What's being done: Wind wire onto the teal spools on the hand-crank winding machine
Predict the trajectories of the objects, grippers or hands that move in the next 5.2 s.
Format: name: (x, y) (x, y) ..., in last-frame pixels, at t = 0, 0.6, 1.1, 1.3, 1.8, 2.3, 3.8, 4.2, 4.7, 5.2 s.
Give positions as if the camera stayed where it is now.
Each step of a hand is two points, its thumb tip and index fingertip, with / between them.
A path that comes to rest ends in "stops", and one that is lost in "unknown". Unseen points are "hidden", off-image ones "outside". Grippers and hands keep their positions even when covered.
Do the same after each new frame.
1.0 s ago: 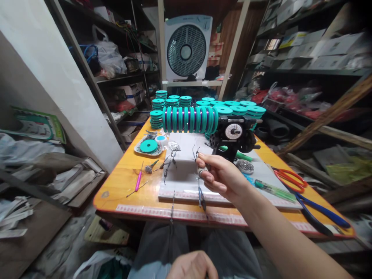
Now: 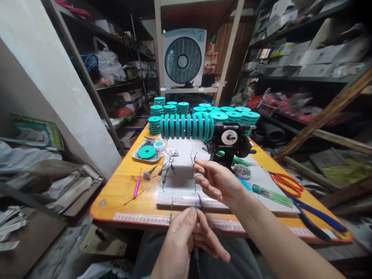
thin line rig with dark beads and blue sleeve: (196, 229) (198, 244) (196, 243) (196, 243) (193, 239) (192, 230) (193, 227) (186, 231) (185, 218) (191, 221)
left hand: (195, 207)/(206, 229) (194, 229)/(204, 256) (195, 233)/(203, 260) (195, 236)/(203, 266) (191, 224)/(207, 231) (193, 227)/(202, 245) (196, 213)/(208, 222) (191, 218)/(198, 232) (188, 217)/(193, 241) (185, 193)/(186, 182)
right hand: (196, 159)/(201, 172) (196, 160)/(201, 172) (199, 157)/(204, 170) (199, 157)/(204, 169) (201, 156)/(206, 168) (199, 156)/(203, 171) (196, 155)/(193, 167) (187, 216)/(184, 219) (186, 210)/(185, 217) (192, 209)/(192, 213)

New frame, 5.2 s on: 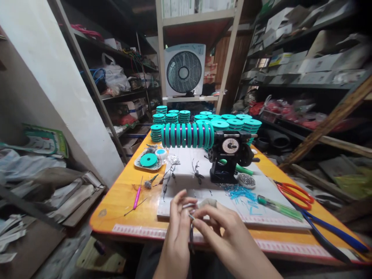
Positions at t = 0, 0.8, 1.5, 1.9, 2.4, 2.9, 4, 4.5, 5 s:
thin line rig with dark beads and blue sleeve: (192, 236) (194, 228) (187, 234) (186, 231) (190, 235) (188, 232) stops
thin line rig with dark beads and blue sleeve: hidden hidden hidden hidden hidden hidden (206, 213) (209, 239) (211, 218)
left hand: (186, 205)/(188, 193) (191, 188)/(198, 201) (191, 211)/(195, 228) (184, 210)/(195, 210) (187, 214)/(190, 217) (198, 226)/(197, 211) (207, 229)/(218, 257) unknown
right hand: (193, 222)/(193, 227) (193, 147)/(199, 160) (194, 147)/(199, 160) (197, 154)/(190, 163) (207, 158)/(201, 155) (204, 156)/(199, 158) (205, 173)/(209, 188) (208, 174)/(211, 188) (207, 174)/(199, 186)

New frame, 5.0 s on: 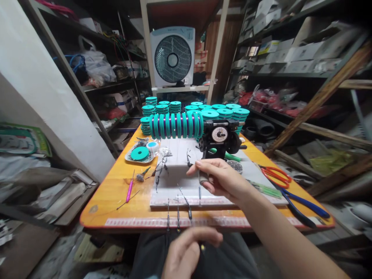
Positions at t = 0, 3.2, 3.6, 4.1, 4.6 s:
thin line rig with dark beads and blue sleeve: (200, 203) (210, 220) (201, 199) (197, 215) (194, 225)
left hand: (198, 232)/(212, 221) (201, 205)/(198, 194) (199, 164)/(208, 172) (196, 173)/(201, 184) (194, 199)/(201, 212)
right hand: (196, 162)/(189, 174) (212, 228)/(211, 230) (217, 165)/(206, 163) (193, 144)/(202, 157) (192, 145)/(200, 157)

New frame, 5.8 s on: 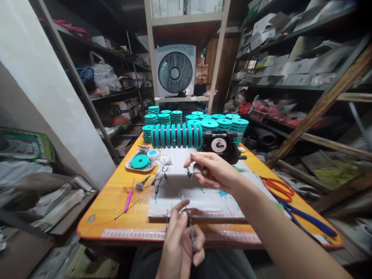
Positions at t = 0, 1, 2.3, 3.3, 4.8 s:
thin line rig with dark beads and blue sleeve: (192, 235) (193, 236) (190, 230) (193, 233) (185, 228)
left hand: (188, 209)/(189, 203) (199, 202)/(203, 215) (192, 224)/(192, 237) (181, 231)/(186, 215) unknown
right hand: (192, 154)/(187, 167) (194, 150)/(202, 161) (189, 222)/(190, 225) (195, 164)/(194, 178) (199, 178)/(191, 190)

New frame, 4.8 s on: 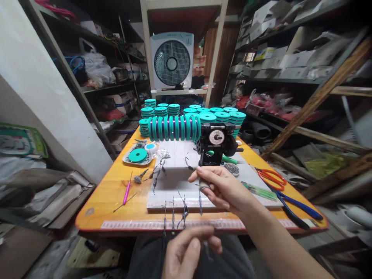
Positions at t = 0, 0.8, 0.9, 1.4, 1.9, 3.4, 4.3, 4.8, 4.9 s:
thin line rig with dark beads and blue sleeve: (201, 205) (198, 212) (198, 232) (200, 232) (200, 227) (203, 230) (198, 224) stops
right hand: (197, 168)/(190, 180) (197, 163)/(201, 177) (198, 163)/(201, 178) (201, 162)/(204, 177) (202, 161)/(206, 177) (198, 156)/(205, 169) (197, 193)/(188, 197) (195, 199)/(194, 208) (196, 199)/(194, 209)

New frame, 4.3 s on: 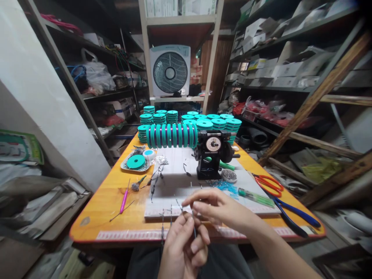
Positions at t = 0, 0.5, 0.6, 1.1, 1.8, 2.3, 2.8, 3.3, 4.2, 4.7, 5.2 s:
thin line rig with dark beads and blue sleeve: (195, 232) (192, 233) (192, 233) (194, 236) (193, 216) (195, 230) (192, 232) (180, 220) (182, 223) stops
thin line rig with dark beads and blue sleeve: hidden hidden hidden hidden hidden hidden hidden hidden (204, 210) (202, 221) (203, 221)
left hand: (196, 216)/(197, 222) (197, 218)/(203, 230) (196, 219)/(200, 230) (192, 211)/(198, 209) (196, 181)/(202, 192) (198, 201)/(206, 210) (190, 205)/(198, 201) (187, 214)/(181, 197) (209, 213)/(220, 240) (204, 240)/(217, 270) (207, 239)/(227, 268)
right hand: (193, 200)/(185, 205) (192, 207)/(191, 217) (192, 206)/(191, 217) (195, 215)/(196, 221) (197, 155)/(199, 168) (195, 153)/(201, 166) (205, 161)/(196, 160) (183, 166)/(181, 169) (202, 172)/(203, 188) (198, 178)/(201, 193) (200, 177)/(199, 193)

